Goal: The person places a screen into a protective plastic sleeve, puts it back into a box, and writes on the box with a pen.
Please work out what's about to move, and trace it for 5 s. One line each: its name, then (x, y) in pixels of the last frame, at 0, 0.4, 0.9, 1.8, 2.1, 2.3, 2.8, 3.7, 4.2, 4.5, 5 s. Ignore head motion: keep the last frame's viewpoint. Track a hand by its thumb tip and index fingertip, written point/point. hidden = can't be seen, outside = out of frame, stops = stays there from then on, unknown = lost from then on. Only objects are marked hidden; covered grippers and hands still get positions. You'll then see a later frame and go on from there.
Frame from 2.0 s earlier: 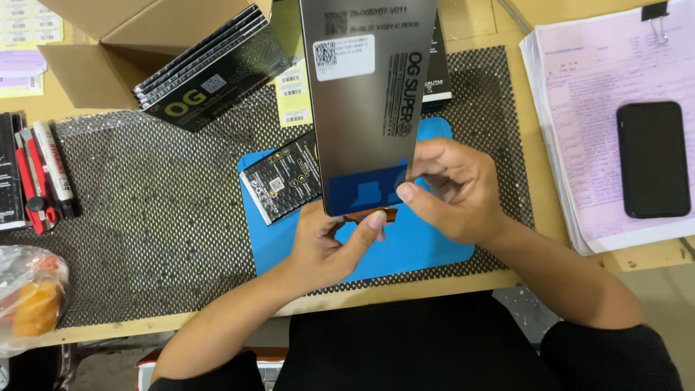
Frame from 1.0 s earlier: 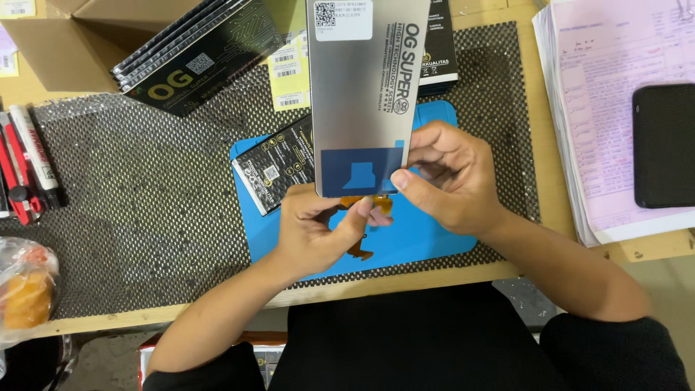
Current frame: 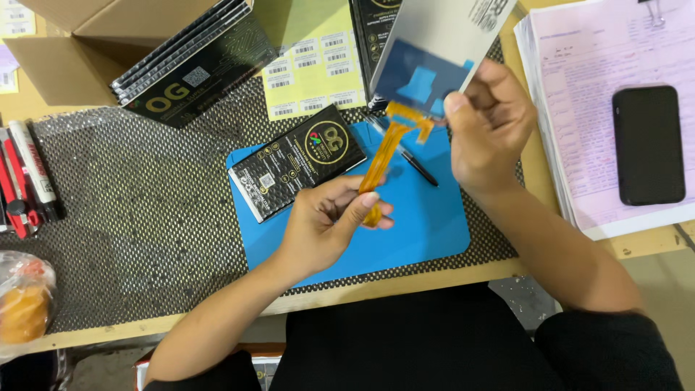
phone screen with orange flex cable: (445, 33) (459, 14) (408, 43) (434, 39) (492, 4) (438, 20) (330, 100) (326, 165) (297, 137) (341, 92) (393, 125)
clear printed protective film: hidden hidden hidden hidden hidden hidden hidden hidden (297, 137) (341, 92) (393, 125)
left hand: (372, 201)/(388, 177) (387, 231)/(397, 219) (392, 242)/(399, 239) (401, 267)/(398, 246) (391, 269)/(391, 242) (396, 253)/(393, 232) (352, 189)/(371, 212) (344, 209)/(351, 208) (193, 138)/(206, 131) (280, 144)/(268, 124) (369, 192)/(370, 147)
right hand: (453, 94)/(453, 76) (459, 75)/(465, 41) (415, 126)/(419, 100) (445, 116)/(444, 79) (490, 90)/(498, 44) (434, 117)/(447, 91) (380, 208)/(369, 174) (369, 203)/(354, 189) (373, 153)/(370, 137) (432, 84)/(435, 56) (462, 75)/(464, 73)

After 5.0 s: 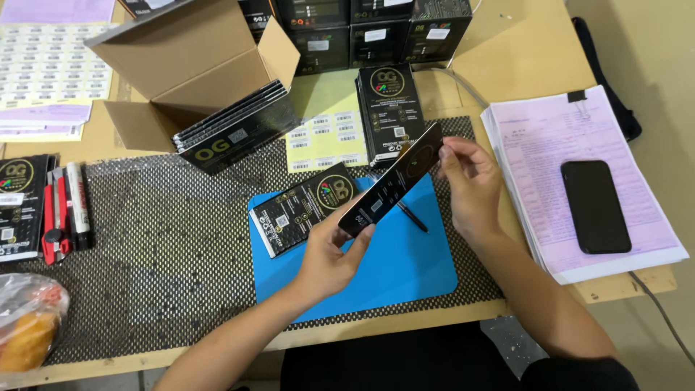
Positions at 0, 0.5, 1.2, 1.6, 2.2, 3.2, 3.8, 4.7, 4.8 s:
phone screen with orange flex cable: (391, 180) (324, 118) (370, 145) (347, 140) (336, 129) (383, 224) (388, 200) (377, 153) (380, 151)
clear printed protective film: (391, 180) (341, 212) (393, 221) (348, 248) (350, 227) (382, 203) (395, 195) (393, 189) (394, 184)
left hand: (370, 232)/(373, 195) (321, 191)/(312, 180) (338, 216)/(316, 160) (312, 213)/(290, 173) (323, 207)/(281, 140) (324, 189)/(348, 184) (328, 196)/(348, 189) (352, 215)/(350, 181) (354, 219)/(351, 179)
right hand: (443, 147)/(444, 146) (391, 239)/(392, 240) (469, 198)/(476, 204) (422, 278)/(418, 274) (426, 226)/(437, 234) (457, 183)/(471, 169) (458, 183)/(475, 179) (476, 173)/(498, 165) (477, 168)/(497, 160)

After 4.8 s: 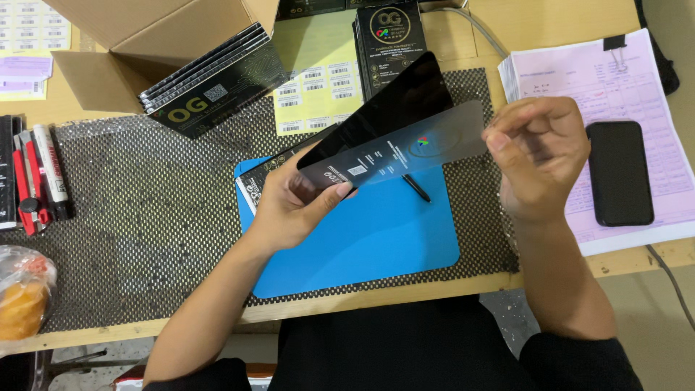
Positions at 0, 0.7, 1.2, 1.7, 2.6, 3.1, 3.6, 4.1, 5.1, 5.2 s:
phone screen with orange flex cable: (378, 111) (369, 119) (385, 136) (411, 179) (270, 105) (268, 110) (283, 111) (275, 110) (372, 158) (376, 162)
clear printed protective film: (393, 151) (369, 119) (385, 136) (411, 179) hidden hidden hidden hidden hidden hidden
left hand: (348, 191)/(344, 145) (332, 169)/(328, 127) (341, 183)/(342, 146) (344, 199)/(369, 155) (258, 159)/(270, 138) (233, 133)/(272, 147) (251, 138)/(279, 121) (244, 131)/(276, 143) (360, 197)/(368, 193) (365, 200)/(369, 198)
right hand: (492, 132)/(517, 122) (374, 211)/(349, 182) (437, 142)/(456, 67) (448, 171)/(466, 153) (374, 146)/(379, 130) (339, 102)/(345, 91) (338, 100)/(341, 92) (337, 97)/(339, 88) (384, 155)/(384, 112) (384, 158)/(386, 118)

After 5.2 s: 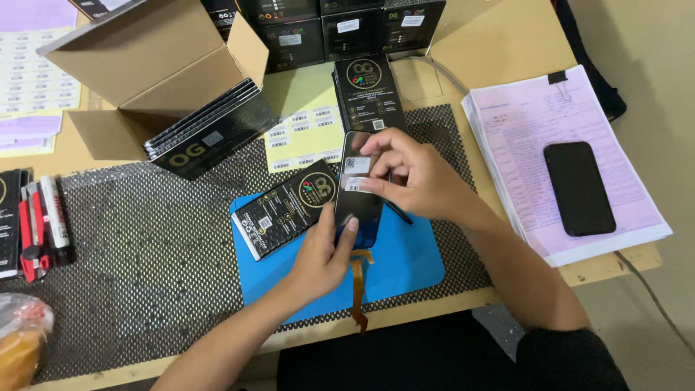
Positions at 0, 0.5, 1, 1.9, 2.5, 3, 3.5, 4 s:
phone screen with orange flex cable: (359, 190) (349, 195) (331, 205) (351, 223) (351, 227) (351, 239) stops
black OG sleeve: (287, 209) (287, 209) (287, 209) (287, 209) (262, 194) (253, 196) stops
black and clear pen: (397, 210) (397, 210) (378, 194) (409, 192) (400, 207) (384, 214) stops
small white barcode sticker: (355, 185) (339, 193) (319, 200) (344, 225) (340, 228) (336, 241) stops
left hand: (352, 225)/(356, 223) (348, 222)/(340, 190) (293, 196)/(315, 188) (333, 204)/(349, 208) (332, 210)/(310, 197) (322, 234)/(310, 194) (321, 233)/(317, 205) (321, 233)/(318, 203)
right hand: (366, 185)/(365, 151) (353, 191)/(361, 152) (382, 207)/(401, 200) (364, 213)/(369, 205) (354, 212)/(370, 218) (343, 219)/(358, 226) stops

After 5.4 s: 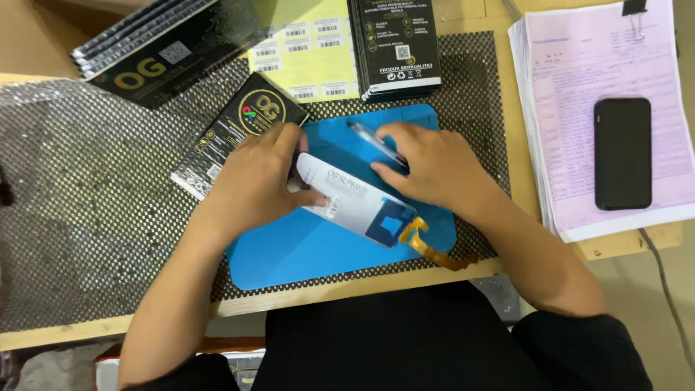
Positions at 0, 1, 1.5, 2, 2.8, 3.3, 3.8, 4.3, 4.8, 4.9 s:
phone screen with orange flex cable: (354, 200) (401, 142) (455, 57) (374, 99) hidden hidden hidden hidden hidden hidden
black OG sleeve: (233, 133) (250, 124) (322, 158) (305, 151) outside (184, 15) hidden hidden hidden hidden
black OG sleeve: (397, 35) (397, 35) (397, 35) (397, 35) (397, 35) (413, 12) outside (342, 162) (340, 169) (335, 163)
black and clear pen: (378, 144) (451, 240) stops
small white barcode sticker: (330, 206) (395, 125) (479, 35) hidden hidden hidden hidden hidden hidden hidden
left hand: (314, 204)/(302, 154) (295, 155)/(224, 83) (364, 188)/(326, 106) (352, 165)/(310, 98) outside (211, 25)/outside (317, 132)/(304, 84) (355, 189)/(312, 89) (333, 182)/(358, 121) (337, 179)/(348, 116)
right hand: (382, 164)/(381, 135) (434, 131)/(434, 60) (489, 77)/(564, 21) (408, 130)/(410, 82) (428, 112)/(433, 71) (413, 84)/(423, 45) (442, 82)/(457, 60) (373, 208)/(384, 147) (375, 168)/(371, 169) (386, 142)/(394, 165)

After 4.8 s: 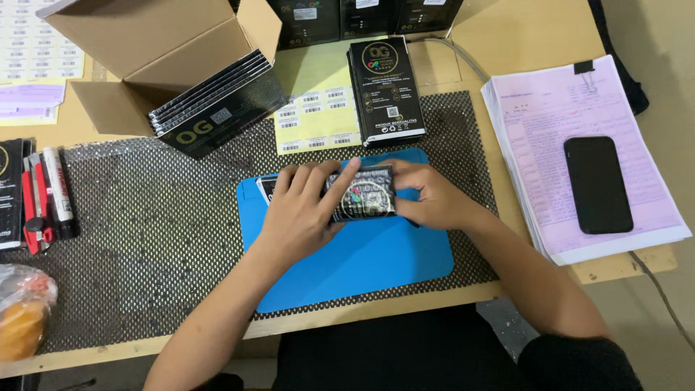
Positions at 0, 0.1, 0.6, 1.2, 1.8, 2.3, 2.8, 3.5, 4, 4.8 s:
phone screen with orange flex cable: hidden (394, 175) (434, 169) (336, 155) (371, 136) (377, 142) (375, 142) (389, 132) (436, 99) (394, 111)
black OG sleeve: (342, 192) (338, 188) (304, 187) stops
left hand: (341, 216)/(358, 163) (344, 213)/(351, 158) (361, 228)/(354, 177) (320, 195)/(324, 187) (374, 236)/(388, 227) (346, 230)/(353, 262) (367, 231)/(372, 236) (367, 223)/(373, 226) (373, 224)/(389, 212) (374, 249)/(384, 245)
right hand: (374, 200)/(371, 201) (382, 179)/(390, 197) (473, 119)/(460, 130) (379, 208)/(361, 205) (404, 209)/(386, 193) (400, 212)/(383, 192) (392, 212)/(376, 190) (394, 204)/(381, 178) (440, 156)/(428, 141) (406, 173)/(398, 155)

